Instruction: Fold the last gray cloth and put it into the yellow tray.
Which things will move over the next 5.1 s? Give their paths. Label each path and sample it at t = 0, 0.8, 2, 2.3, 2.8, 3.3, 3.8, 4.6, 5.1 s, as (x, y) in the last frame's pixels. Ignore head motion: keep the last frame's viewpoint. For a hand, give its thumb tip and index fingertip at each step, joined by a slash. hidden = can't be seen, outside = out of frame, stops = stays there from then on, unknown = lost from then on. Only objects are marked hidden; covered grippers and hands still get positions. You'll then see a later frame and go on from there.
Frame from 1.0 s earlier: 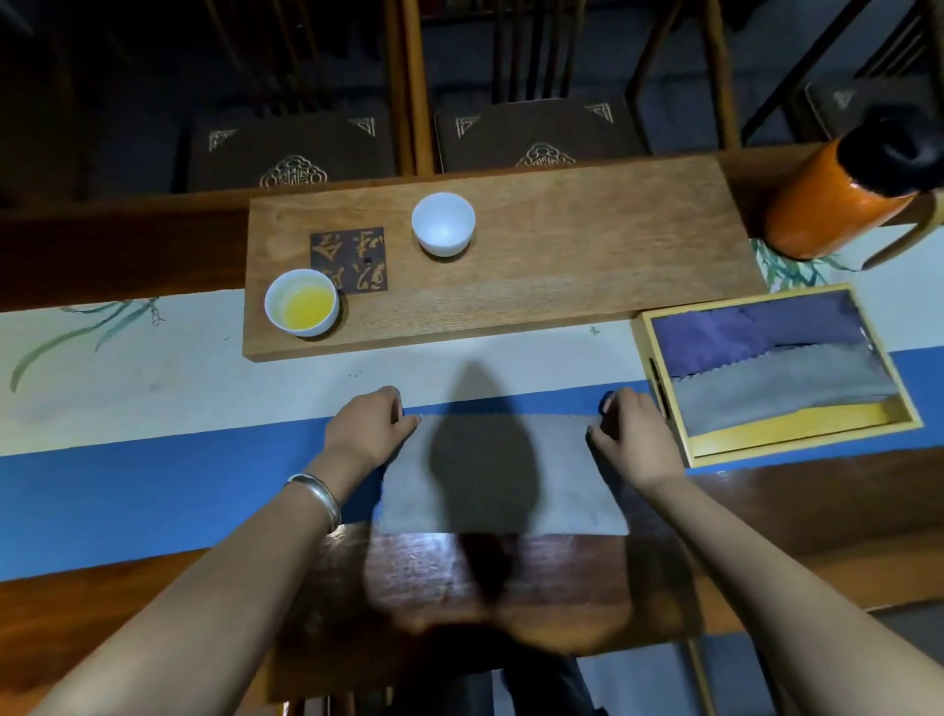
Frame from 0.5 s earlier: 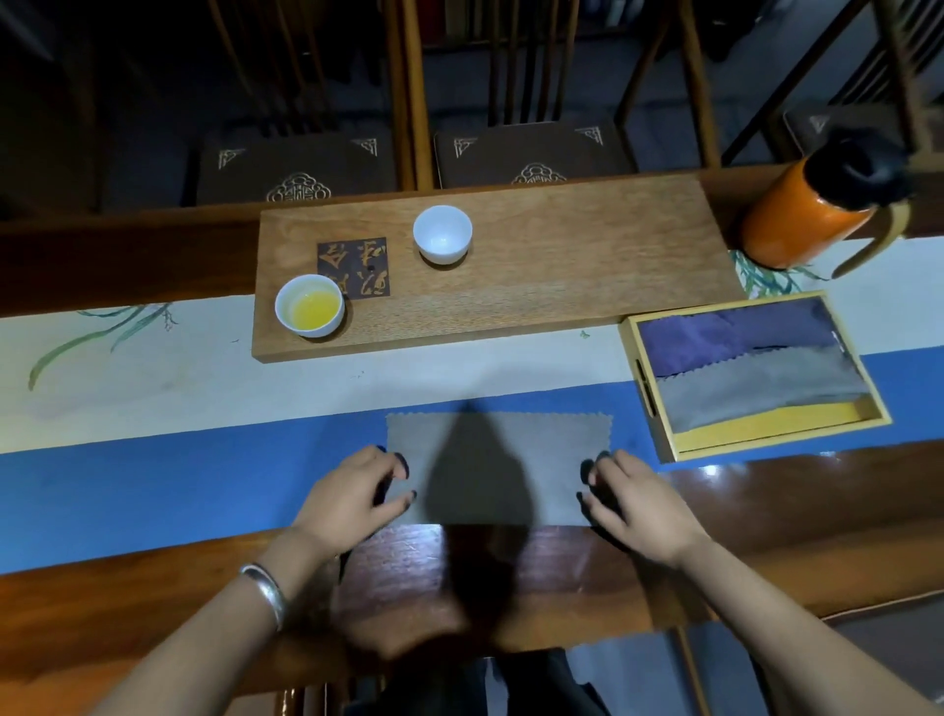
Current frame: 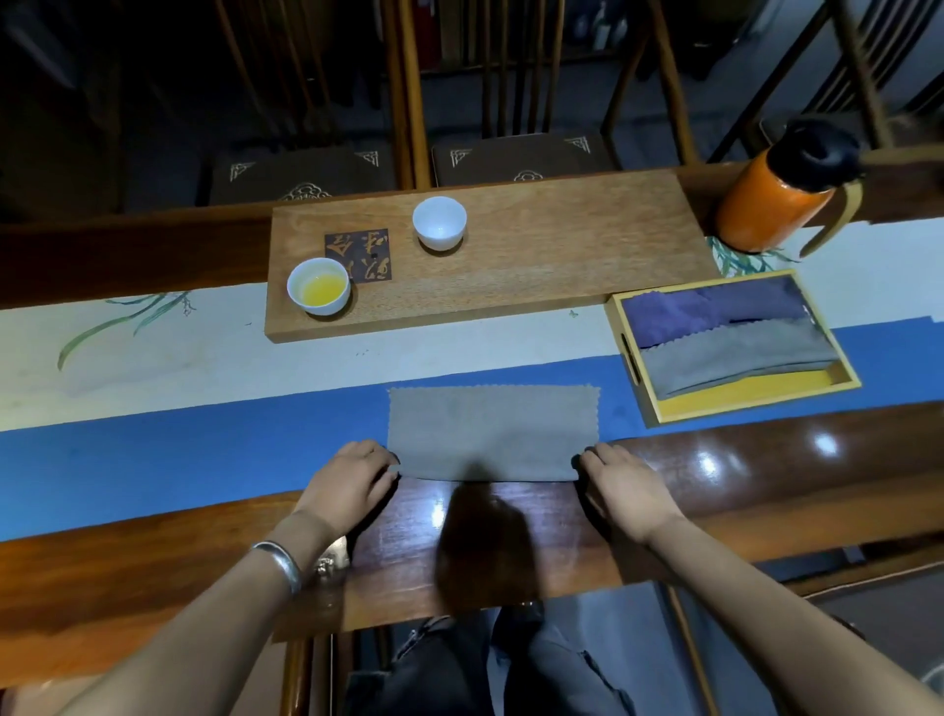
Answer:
gray cloth with zigzag edges: (493, 433) (490, 442) (485, 445) (491, 436) (551, 443) (552, 439) (564, 428) (761, 326) (723, 339)
left hand: (395, 467)/(394, 464) (395, 423)/(381, 438) (417, 446)/(398, 459) (450, 424)/(446, 428) (542, 410)/(531, 429) (509, 426)/(500, 430) (547, 423)/(552, 420) (731, 322)/(722, 327) (696, 340)/(683, 341)
right hand: (591, 483)/(582, 462) (588, 414)/(594, 421) (503, 454)/(493, 437) (477, 471)/(494, 443) (551, 462)/(550, 454) (599, 452)/(601, 463) (607, 438)/(614, 450) (809, 322)/(825, 312) (757, 336)/(773, 314)

